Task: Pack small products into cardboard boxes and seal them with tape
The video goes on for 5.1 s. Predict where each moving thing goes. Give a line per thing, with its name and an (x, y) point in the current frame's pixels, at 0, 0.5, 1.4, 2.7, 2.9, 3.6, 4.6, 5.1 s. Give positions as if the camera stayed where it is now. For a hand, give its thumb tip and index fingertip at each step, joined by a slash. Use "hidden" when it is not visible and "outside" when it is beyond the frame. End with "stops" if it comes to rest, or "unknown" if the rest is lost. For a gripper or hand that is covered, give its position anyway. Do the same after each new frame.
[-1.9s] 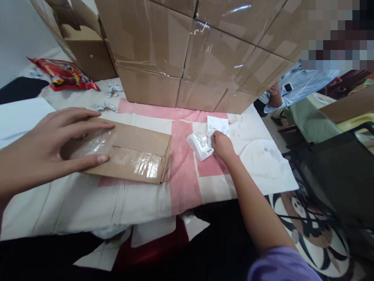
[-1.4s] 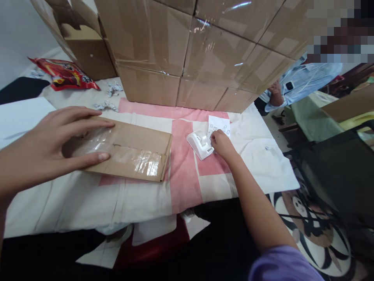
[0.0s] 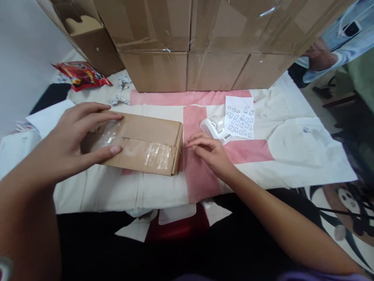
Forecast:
taped cardboard box: (137, 144) (130, 148) hidden (304, 99) stops
long cardboard box: (91, 41) (91, 41) (91, 41) (91, 41) (76, 25) (127, 117) (171, 126) (159, 128)
red snack bag: (82, 76) (82, 76) (82, 76) (82, 76) (73, 68) (113, 178) (161, 184) (124, 249)
left hand: (120, 152)/(120, 118) (110, 142)/(113, 119) (151, 131)/(148, 124) (77, 75)/(84, 83) (72, 78)/(80, 81) (109, 147)/(111, 144) (165, 197)/(162, 163) outside/(91, 226)
right hand: (190, 148)/(187, 149) (161, 200)/(175, 124) unknown

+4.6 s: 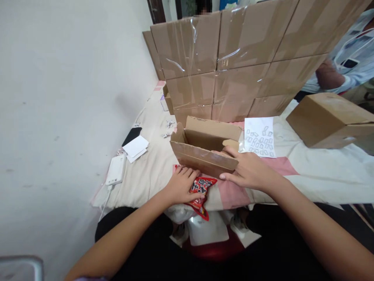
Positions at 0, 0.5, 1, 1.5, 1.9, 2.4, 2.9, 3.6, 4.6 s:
long cardboard box: (206, 148) (201, 149) (208, 156) (207, 151) (205, 150) (202, 154) (203, 157) (198, 149) (194, 146)
red snack bag: (200, 191) (192, 215) (206, 145) (204, 147) (202, 148) hidden hidden hidden hidden
left hand: (205, 199)/(199, 175) (192, 229)/(176, 197) (215, 150)/(198, 142) (175, 154)/(172, 147) (176, 158)/(176, 156) (178, 155)/(169, 135) (178, 154)/(179, 154) (191, 160)/(192, 146) (252, 165)/(246, 140)
right hand: (219, 174)/(216, 155) (232, 170)/(233, 173) (236, 174)/(236, 178) (232, 161)/(231, 146) (223, 157)/(227, 134) (227, 150)/(228, 128) (229, 148)/(223, 145) (260, 130)/(250, 149) (243, 148)/(245, 154)

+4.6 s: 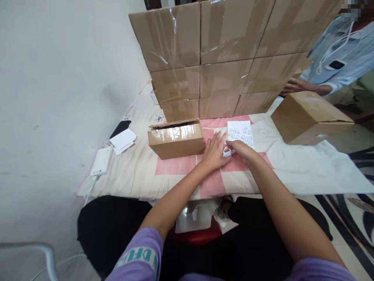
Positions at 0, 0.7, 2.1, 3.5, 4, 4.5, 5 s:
long cardboard box: (176, 139) (176, 139) (176, 139) (169, 139) (165, 144) (164, 143) (167, 138)
white sticker sheet: (241, 133) (241, 133) (241, 133) (241, 133) (241, 133) (241, 133) (237, 116)
left hand: (232, 159)/(226, 135) (225, 154)/(218, 131) (191, 177)/(188, 164) (142, 130)/(145, 116) (145, 138)/(148, 123) (147, 144)/(147, 131) (146, 131)/(141, 127)
right hand: (224, 142)/(225, 148) (225, 148)/(231, 159) (200, 174)/(202, 178) (175, 133)/(171, 127) (168, 136)/(163, 131) (167, 134)/(164, 131) (248, 131)/(246, 130)

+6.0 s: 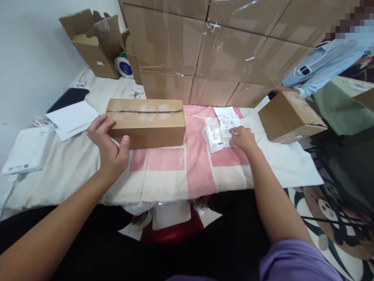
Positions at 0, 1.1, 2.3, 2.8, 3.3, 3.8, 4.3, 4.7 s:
long cardboard box: (147, 123) hidden (162, 117) (311, 122) (303, 128) stops
cardboard box with white sticker: (96, 45) (96, 45) (96, 45) (96, 45) (96, 45) (96, 45) (92, 39) (94, 30)
purple wipes pack: (72, 49) (72, 49) (72, 49) (72, 49) (72, 49) (72, 49) (66, 38) (63, 31)
right hand: (234, 135)/(229, 130) (208, 131)/(210, 133) (181, 160)/(207, 118) (296, 138)/(345, 131) (239, 121)/(261, 98) (95, 57)/(82, 28) (95, 58)/(99, 53) (96, 55)/(100, 56)

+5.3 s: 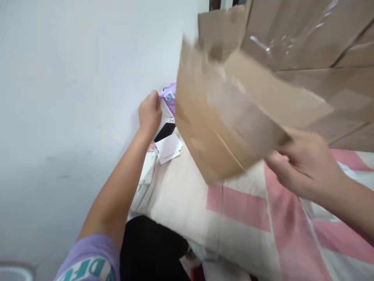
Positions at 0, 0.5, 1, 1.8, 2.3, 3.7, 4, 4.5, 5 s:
cardboard box with white sticker: (231, 117) (304, 252) outside outside outside (322, 244) (324, 254) (271, 195) (274, 196)
purple wipes pack: (169, 98) (213, 154) (312, 215) outside outside (318, 232) hidden hidden hidden
left hand: (159, 99)/(162, 99) (176, 156)/(181, 159) (244, 189)/(248, 196) unknown
right hand: (256, 152)/(237, 142) outside/(344, 278) unknown

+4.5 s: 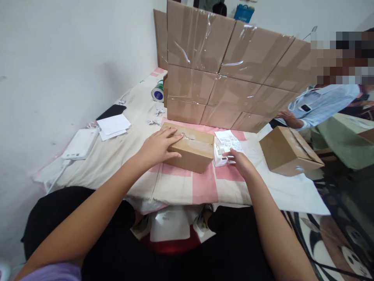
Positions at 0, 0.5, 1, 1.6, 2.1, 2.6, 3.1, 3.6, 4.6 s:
right hand: (230, 149)/(224, 156) (226, 152)/(227, 154) (226, 151)/(228, 154) (222, 155)/(229, 160) (224, 159)/(229, 160) (223, 160)/(230, 163) (223, 161)/(230, 165) (223, 161)/(231, 168) (224, 159)/(234, 165)

